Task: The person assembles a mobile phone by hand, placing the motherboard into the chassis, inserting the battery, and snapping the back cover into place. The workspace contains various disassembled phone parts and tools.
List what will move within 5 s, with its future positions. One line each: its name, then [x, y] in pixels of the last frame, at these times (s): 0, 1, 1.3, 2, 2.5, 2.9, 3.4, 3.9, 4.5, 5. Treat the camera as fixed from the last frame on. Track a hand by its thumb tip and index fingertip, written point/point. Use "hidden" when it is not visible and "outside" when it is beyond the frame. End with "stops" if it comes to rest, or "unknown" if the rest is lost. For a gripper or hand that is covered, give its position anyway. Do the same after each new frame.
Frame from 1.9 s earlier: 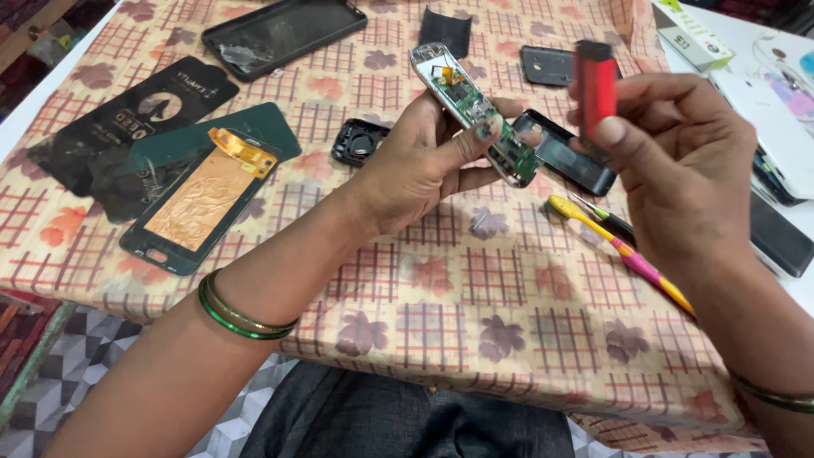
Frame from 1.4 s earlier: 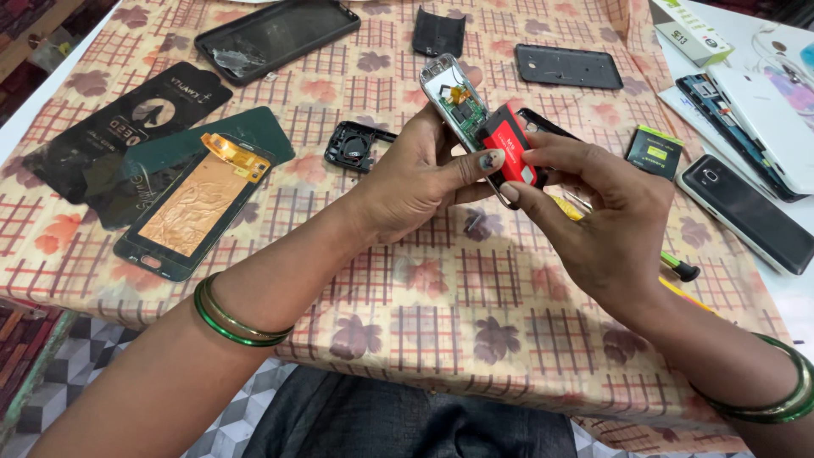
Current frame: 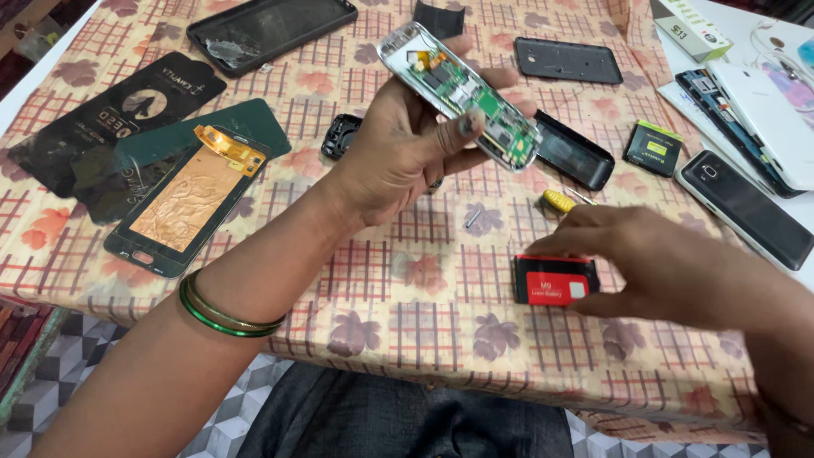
silver and black keypad phone body: [458, 95] [522, 138] [511, 169] [462, 243] [449, 251] stops
red and black phone battery: [555, 281] [550, 285] [550, 285] [550, 285] [550, 285] [550, 285] [550, 285] [554, 288] [629, 193] [546, 167]
black plastic phone chassis frame: [348, 137] [348, 137] [348, 137] [348, 137] [348, 137] [348, 137] [348, 137] [381, 157] [490, 139] [539, 167]
left hand: [476, 123]/[474, 38] [483, 120]/[482, 90] [472, 139]/[477, 134] [416, 239]/[427, 222] [394, 254]/[404, 216] [397, 258]/[406, 222] [398, 257]/[406, 218] [377, 161]/[380, 84] [448, 165]/[468, 92] [501, 201]/[533, 119]
right hand: [577, 309]/[538, 252] [564, 171]/[560, 143] [574, 179]/[551, 164] [514, 240]/[492, 214] [488, 233]/[476, 216] [488, 240]/[486, 212] [490, 235]/[475, 199] [585, 320]/[575, 269] [649, 229]/[642, 167] [560, 207]/[574, 137]

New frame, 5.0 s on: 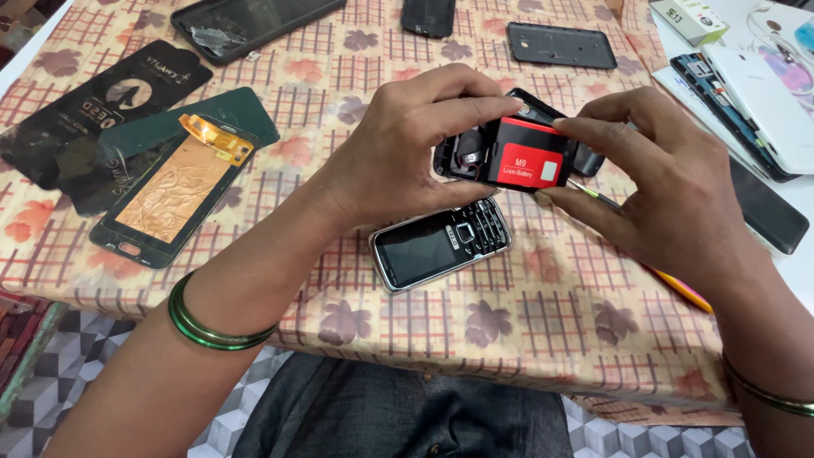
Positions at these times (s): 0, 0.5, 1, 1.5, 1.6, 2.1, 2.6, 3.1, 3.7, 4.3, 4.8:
red and black phone battery: [532, 155] [536, 145] [541, 135] [534, 141] [538, 142] [582, 107] [566, 127] [557, 131] [572, 156] [560, 152] [591, 139]
black plastic phone chassis frame: [511, 153] [514, 139] [540, 122] [525, 133] [530, 135] [527, 121] [520, 122] [534, 128] [548, 157] [535, 147] [564, 138]
left hand: [488, 191]/[519, 105] [500, 177]/[517, 93] [499, 120]/[501, 136] [487, 97]/[495, 122] [488, 101]/[499, 124] [480, 85]/[498, 102] [488, 105]/[518, 120] [489, 113]/[521, 116] [505, 150]/[529, 141] [502, 154]/[518, 135] [516, 125]/[536, 151]
right hand: [548, 197]/[562, 124] [548, 195]/[558, 120] [591, 138]/[582, 108] [646, 104]/[567, 118] [643, 99]/[561, 129] [628, 104]/[608, 97] [582, 140]/[603, 99] [564, 148]/[587, 107] [588, 165]/[600, 114] [602, 148]/[592, 116] [617, 138]/[621, 84]

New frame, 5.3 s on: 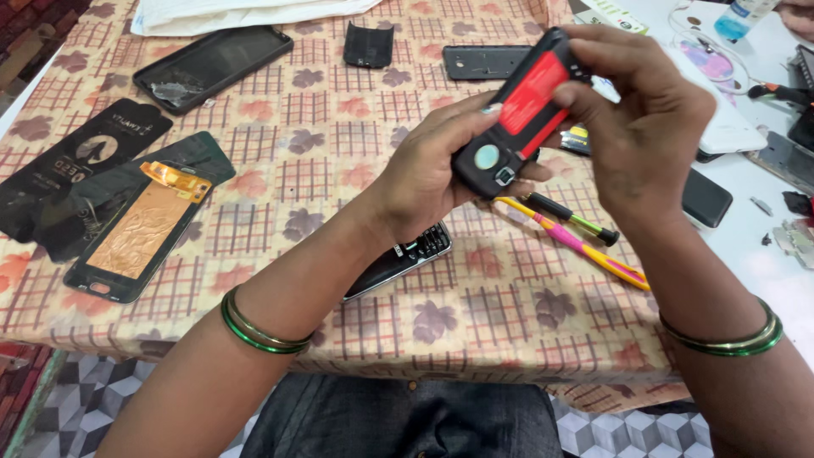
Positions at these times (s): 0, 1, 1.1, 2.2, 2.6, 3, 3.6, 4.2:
red and black phone battery: [534, 97] [518, 120] [515, 127] [523, 110] [511, 128] [507, 133] [520, 129] [504, 143]
black plastic phone chassis frame: [519, 116] [499, 108] [488, 101] [488, 131] [492, 139] [490, 146] [509, 134] [501, 141]
left hand: [487, 102]/[533, 110] [463, 106]/[516, 97] [460, 100]/[512, 86] [456, 102]/[513, 119] [470, 113]/[522, 131] [489, 127]/[521, 133] [498, 144]/[526, 122] [492, 133]/[521, 121]
right hand: [559, 86]/[572, 51] [528, 131]/[581, 92] [539, 136]/[589, 93] [553, 107]/[576, 65] [542, 117]/[546, 85] [529, 131]/[528, 97] [553, 118]/[554, 87] [534, 128]/[550, 100]

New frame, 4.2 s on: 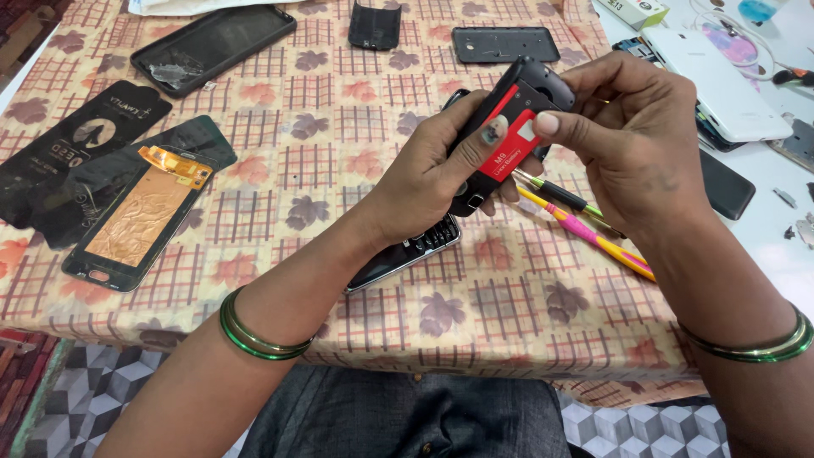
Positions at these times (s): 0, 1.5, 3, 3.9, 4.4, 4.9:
red and black phone battery: [509, 137] [525, 92] [517, 88] [509, 83] [497, 98] [497, 100]
black plastic phone chassis frame: [506, 135] [505, 74] [500, 70] [493, 67] [480, 84] [478, 81]
left hand: [498, 127]/[526, 114] [474, 91]/[452, 46] [469, 91]/[497, 62] [456, 74]/[473, 48] [487, 111]/[513, 73] [480, 107]/[507, 59]
right hand: [540, 122]/[557, 93] [542, 122]/[582, 74] [516, 136]/[520, 145] [524, 113]/[524, 95] [509, 136]/[522, 113] [499, 137]/[514, 115]

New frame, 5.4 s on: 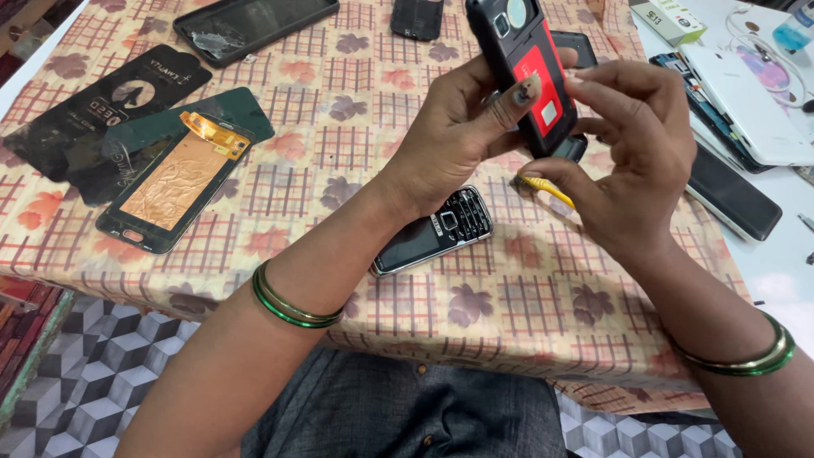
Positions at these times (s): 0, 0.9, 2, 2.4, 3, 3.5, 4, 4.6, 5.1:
red and black phone battery: [541, 89] [532, 97] [544, 114] [542, 116] [533, 102] [536, 97] [539, 104] [537, 99] [536, 97]
black plastic phone chassis frame: [527, 70] [534, 79] [546, 93] [544, 95] [534, 86] stops
left hand: [531, 94]/[556, 61] [519, 70]/[528, 71] [535, 88]/[539, 98] [521, 90]/[526, 107] [513, 77]/[519, 92] [514, 77]/[520, 90] [514, 83]/[530, 89] [502, 69]/[532, 81] [503, 75]/[532, 87]
right hand: [515, 166]/[569, 81] [513, 160]/[563, 66] [560, 112]/[583, 57] [531, 152]/[571, 78] [527, 149]/[561, 69] [530, 137]/[554, 81] [546, 125]/[595, 74] [532, 148]/[602, 59] [541, 144]/[588, 70]

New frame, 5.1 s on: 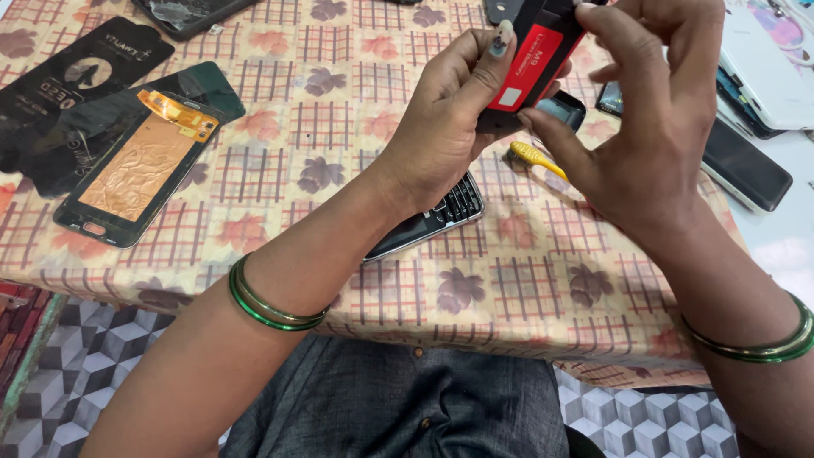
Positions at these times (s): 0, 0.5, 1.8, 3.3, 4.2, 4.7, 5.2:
red and black phone battery: [535, 66] [535, 67] [703, 11] [682, 23] [642, 29] [636, 32] [572, 46]
black plastic phone chassis frame: [539, 51] [536, 54] [519, 55] [530, 57] [536, 27] [532, 57] [518, 48]
left hand: [499, 40]/[532, 55] [510, 44]/[551, 40] [502, 42]/[539, 21] [511, 55]/[548, 29] [538, 92]/[497, 14] [517, 73]/[507, 56] [489, 33]/[506, 14]
right hand: [541, 119]/[594, 32] [521, 121]/[566, 41] [714, 47]/[709, 18] [664, 69]/[730, 31] [632, 49]/[688, 30] [629, 52]/[679, 33] [592, 80]/[591, 65]

